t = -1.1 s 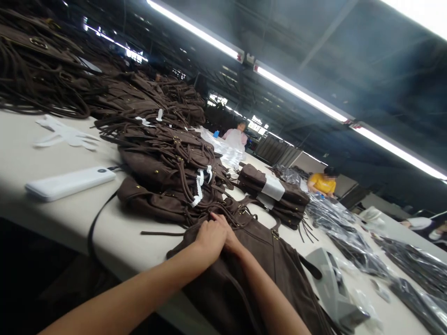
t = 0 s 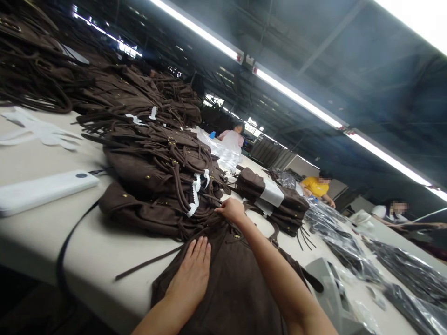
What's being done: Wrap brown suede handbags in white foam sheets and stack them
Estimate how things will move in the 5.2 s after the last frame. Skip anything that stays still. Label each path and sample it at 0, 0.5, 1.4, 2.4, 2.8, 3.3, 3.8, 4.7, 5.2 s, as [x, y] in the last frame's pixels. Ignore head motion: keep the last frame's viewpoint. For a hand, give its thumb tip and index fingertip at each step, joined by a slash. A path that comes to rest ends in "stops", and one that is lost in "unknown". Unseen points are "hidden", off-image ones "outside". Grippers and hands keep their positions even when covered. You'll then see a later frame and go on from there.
brown suede handbag: [236, 284] [234, 293] [233, 269] [233, 286] [242, 291] [253, 298] [258, 293] [260, 306] [262, 281]
left hand: [203, 264]/[210, 246] [201, 266]/[210, 246] [197, 268]/[210, 246] [205, 271]/[208, 248] [210, 274]/[211, 249] outside/[216, 307] [210, 309]/[209, 303] [182, 333]/[211, 319] [202, 287]/[227, 290]
right hand: [218, 209]/[222, 209] [224, 210]/[226, 208] [215, 216]/[215, 218] [239, 285]/[242, 259] [269, 283]/[263, 268] outside outside outside outside/[302, 331]

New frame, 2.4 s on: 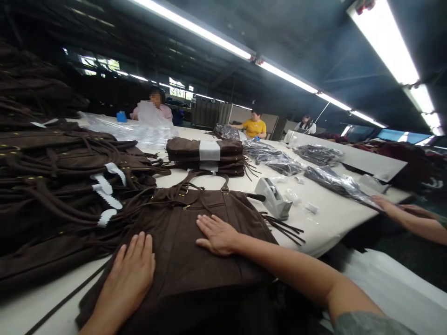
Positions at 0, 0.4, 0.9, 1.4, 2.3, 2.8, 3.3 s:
brown suede handbag: [189, 247] [197, 245] [202, 244] [204, 239] [212, 243] [207, 227] [208, 224]
left hand: [150, 258]/[149, 237] [155, 257]/[153, 236] [161, 312]/[166, 276] [154, 285]/[154, 280] [135, 322]/[163, 288] [145, 275]/[174, 257] [228, 239]/[233, 227]
right hand: [192, 243]/[192, 222] [216, 224]/[213, 215] [238, 276]/[229, 257] [254, 255]/[237, 250] [265, 277]/[250, 270] [263, 237]/[246, 234] [259, 252]/[245, 242]

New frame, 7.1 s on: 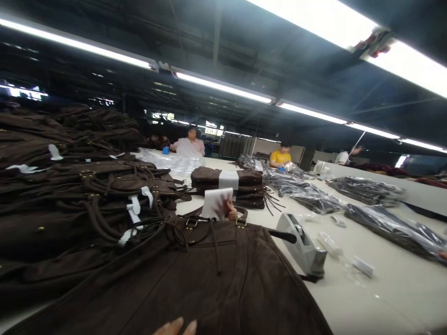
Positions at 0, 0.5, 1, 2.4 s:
white foam sheet: hidden [228, 206] hidden [210, 323]

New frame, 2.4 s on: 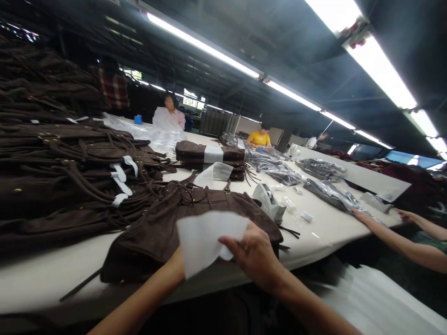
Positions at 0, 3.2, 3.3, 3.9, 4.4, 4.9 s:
white foam sheet: [208, 240] [214, 233] [213, 232] [212, 228] [214, 228] [204, 223]
right hand: [223, 236]/[228, 248] [213, 173]/[215, 174] [213, 177]/[216, 176] [223, 231]/[217, 224] [222, 232]/[217, 233] [215, 231]/[213, 236]

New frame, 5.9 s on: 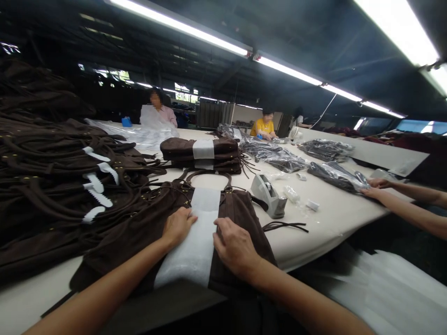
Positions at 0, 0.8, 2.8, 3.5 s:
white foam sheet: [196, 237] [201, 227] hidden [197, 240]
left hand: [195, 218]/[192, 222] [199, 244]/[203, 228] unknown
right hand: [215, 233]/[212, 227] [214, 227]/[209, 221] [294, 212]/[295, 220] [208, 208]/[207, 210]

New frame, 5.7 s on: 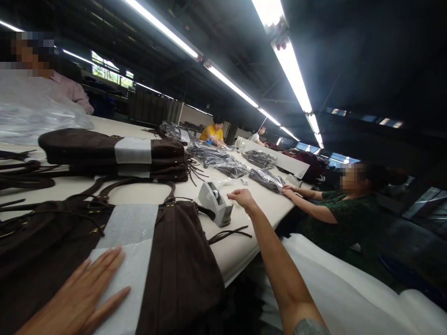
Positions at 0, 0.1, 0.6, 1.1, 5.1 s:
white foam sheet: [126, 261] [126, 260] [117, 285] [113, 292] [118, 289]
piece of clear tape: hidden [228, 195] [216, 210] [117, 252] hidden
left hand: [121, 285]/[124, 255] [121, 286]/[125, 256] [126, 292]/[125, 256] [128, 289]/[111, 255] [124, 291]/[92, 257]

